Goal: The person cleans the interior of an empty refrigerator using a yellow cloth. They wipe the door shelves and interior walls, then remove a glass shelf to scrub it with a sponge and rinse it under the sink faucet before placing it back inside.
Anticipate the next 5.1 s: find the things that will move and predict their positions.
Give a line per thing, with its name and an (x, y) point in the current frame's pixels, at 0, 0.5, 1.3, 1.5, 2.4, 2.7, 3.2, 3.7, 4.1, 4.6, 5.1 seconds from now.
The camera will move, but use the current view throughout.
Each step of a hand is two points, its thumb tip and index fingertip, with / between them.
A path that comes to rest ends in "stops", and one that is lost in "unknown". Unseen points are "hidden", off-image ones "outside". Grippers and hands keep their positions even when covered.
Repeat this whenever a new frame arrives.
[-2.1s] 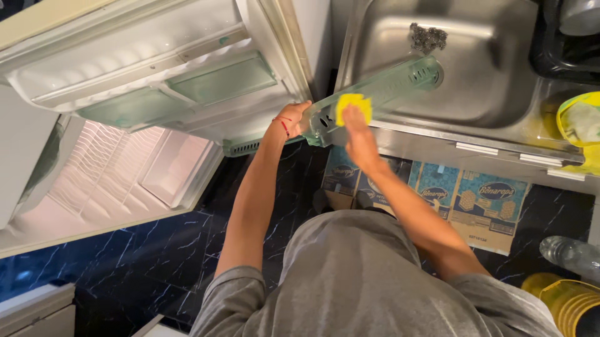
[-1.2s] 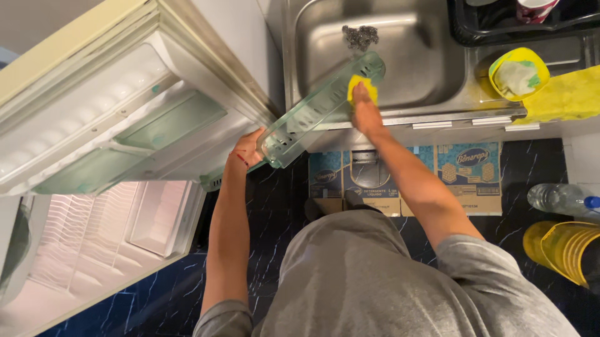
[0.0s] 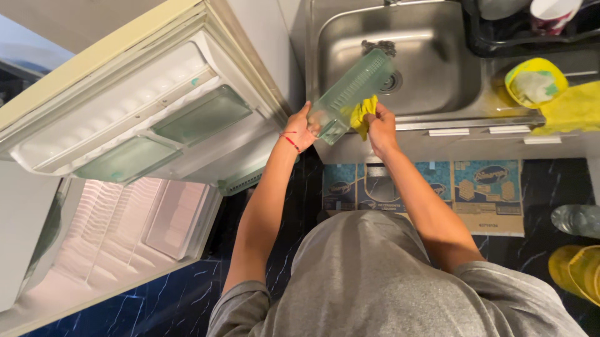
long translucent green shelf with metal rail: (349, 95) (359, 93) (372, 86) (378, 91) (379, 107) (373, 95) (379, 99) (373, 103) (370, 107) (381, 101) (374, 103)
small yellow cloth: (363, 114) (375, 121) (375, 114) (386, 126) (415, 95) (397, 101) (380, 117) (440, 72) (415, 68) (350, 102) (340, 100)
left hand: (310, 99)/(314, 110) (324, 93)/(332, 106) (340, 87)/(355, 95) (354, 91)/(353, 104) (356, 146)/(359, 139) (342, 150)/(351, 138) (336, 153)/(341, 149) (319, 153)/(331, 149) (311, 156)/(325, 147) (316, 151)/(325, 145) (315, 152)/(323, 146)
right hand: (366, 113)/(363, 103) (375, 125)/(375, 108) (366, 132)/(360, 129) (383, 140)/(379, 141) (419, 106)/(412, 91) (403, 114)/(394, 100) (370, 130)/(363, 123) (447, 71)/(452, 64) (413, 71)/(421, 59) (360, 118)/(343, 108) (342, 114)/(336, 97)

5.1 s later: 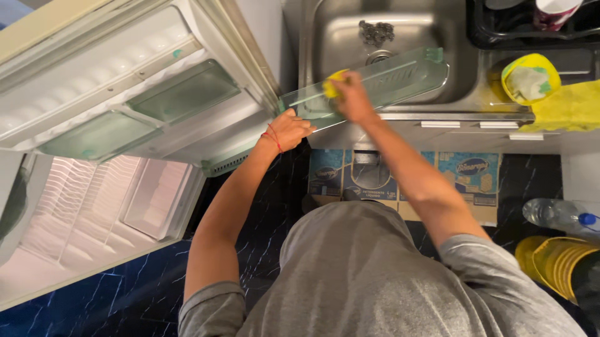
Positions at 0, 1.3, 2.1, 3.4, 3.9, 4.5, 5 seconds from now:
long translucent green shelf with metal rail: (369, 88) (358, 94) (365, 93) (276, 155) (207, 204) (183, 168) (189, 144)
small yellow cloth: (335, 83) (430, 73) (491, 105) (484, 121) stops
left hand: (305, 136)/(314, 131) (294, 136)/(308, 128) (294, 136)/(309, 129) (218, 208)/(217, 209) (169, 242)/(161, 244) (149, 200)/(141, 201) (156, 176)/(146, 176)
right hand: (336, 98)/(330, 79) (434, 85)/(429, 76) (473, 115)/(480, 102) (360, 119)/(352, 115) (287, 171)/(284, 170) (254, 136)/(256, 139) (257, 109)/(259, 109)

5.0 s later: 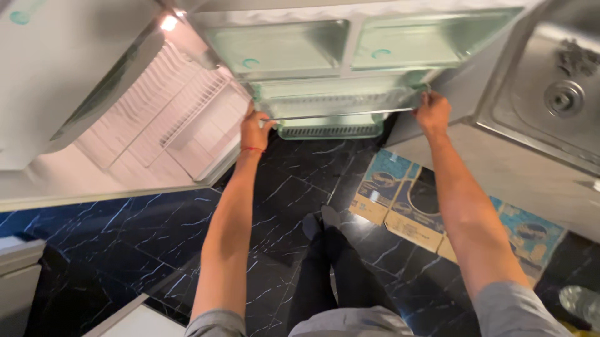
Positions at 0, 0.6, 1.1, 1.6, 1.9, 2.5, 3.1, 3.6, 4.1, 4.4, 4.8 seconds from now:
left hand: (276, 120)/(267, 116) (275, 115)/(269, 112) (275, 117)/(258, 90) (274, 120)/(261, 93) (274, 119)/(261, 93) (280, 118)/(265, 106) (279, 119)/(267, 106) (347, 209)/(342, 195) (370, 271)/(367, 263) (497, 264)/(487, 254) outside
right hand: (425, 93)/(421, 94) (424, 87)/(421, 105) (424, 88)/(419, 103) (422, 90)/(421, 101) (421, 92)/(419, 105) (417, 79)/(416, 94) (416, 92)/(419, 103) (409, 231)/(404, 226) (436, 301)/(435, 296) (527, 287)/(520, 283) outside

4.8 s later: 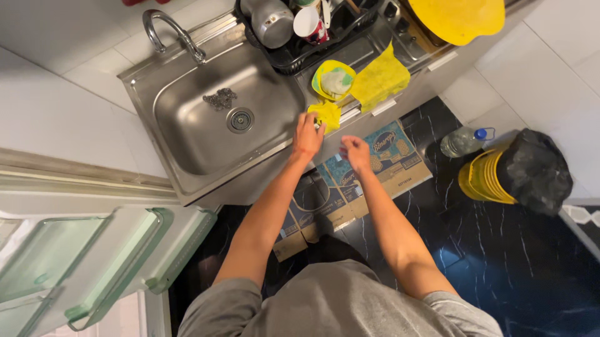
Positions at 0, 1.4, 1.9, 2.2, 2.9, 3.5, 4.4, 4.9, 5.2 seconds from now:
small yellow cloth: (324, 115) (180, 290) (159, 232) (122, 270) (148, 252) (152, 249) (104, 300) (126, 307) (150, 261)
left hand: (324, 125)/(317, 114) (164, 281)/(169, 275) (110, 314)/(98, 315) (92, 327)/(86, 326) (96, 326)/(94, 322) (96, 329)/(91, 328) (94, 332)/(87, 331) (98, 324)/(89, 325) (97, 323)/(94, 328)
right hand: (344, 137)/(342, 138) (172, 311)/(171, 293) (154, 252)/(152, 243) (128, 286)/(123, 279) (151, 256)/(147, 255) (161, 258)/(149, 261) (117, 302)/(111, 300) (108, 331)/(126, 307) (130, 280)/(142, 267)

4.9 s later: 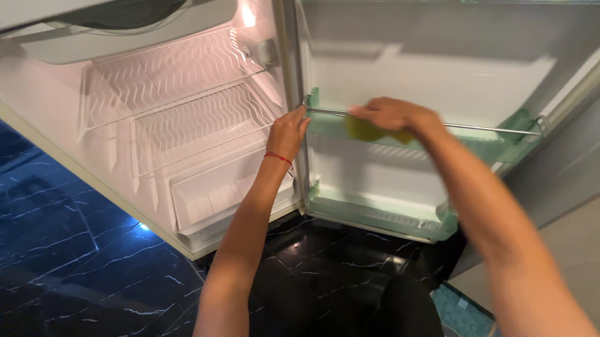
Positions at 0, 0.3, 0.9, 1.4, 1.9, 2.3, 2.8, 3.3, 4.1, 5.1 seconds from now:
small yellow cloth: (373, 130) (455, 136) (354, 132) (362, 130) (405, 141) (442, 118) (369, 125) (465, 138) (385, 116) (561, 109)
left hand: (309, 119)/(307, 108) (310, 117)/(303, 116) (312, 117)/(316, 106) (297, 122)/(316, 108) (296, 125)/(313, 107) (302, 124)/(314, 105) (312, 116)/(316, 103) (296, 121)/(314, 102) (293, 123)/(311, 103) (565, 44)/(547, 49)
right hand: (351, 110)/(373, 129) (437, 111)/(439, 130) (351, 143)/(341, 132) (356, 141)/(355, 123) (401, 155)/(389, 140) (466, 113)/(456, 93) (350, 103)/(354, 123) (441, 114)/(453, 129) (392, 121)/(390, 113) (587, 77)/(569, 86)

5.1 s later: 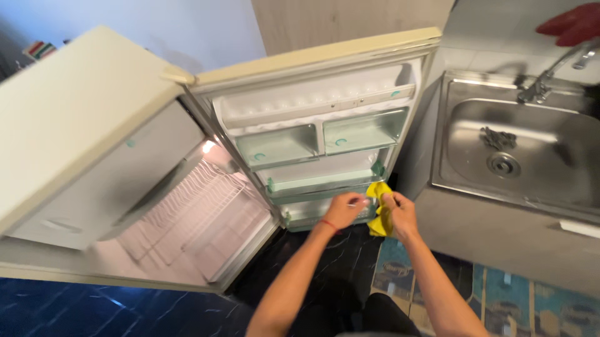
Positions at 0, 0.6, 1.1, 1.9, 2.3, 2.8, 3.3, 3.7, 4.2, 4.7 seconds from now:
small yellow cloth: (380, 209) (438, 228) (526, 313) (583, 333) (578, 272) (567, 194) (478, 174) (467, 170) (593, 205) outside
left hand: (368, 203)/(365, 199) (434, 224)/(436, 215) (501, 275)/(501, 275) (552, 303)/(565, 299) (540, 247)/(548, 241) (541, 213)/(553, 201) (473, 209)/(470, 181) (463, 200)/(460, 180) (573, 240)/(573, 208) outside
right hand: (384, 195)/(381, 196) (447, 224)/(450, 219) (560, 321)/(567, 322) outside outside (582, 209)/(578, 192) (491, 214)/(481, 177) (481, 212)/(471, 175) (593, 239)/(593, 200) outside

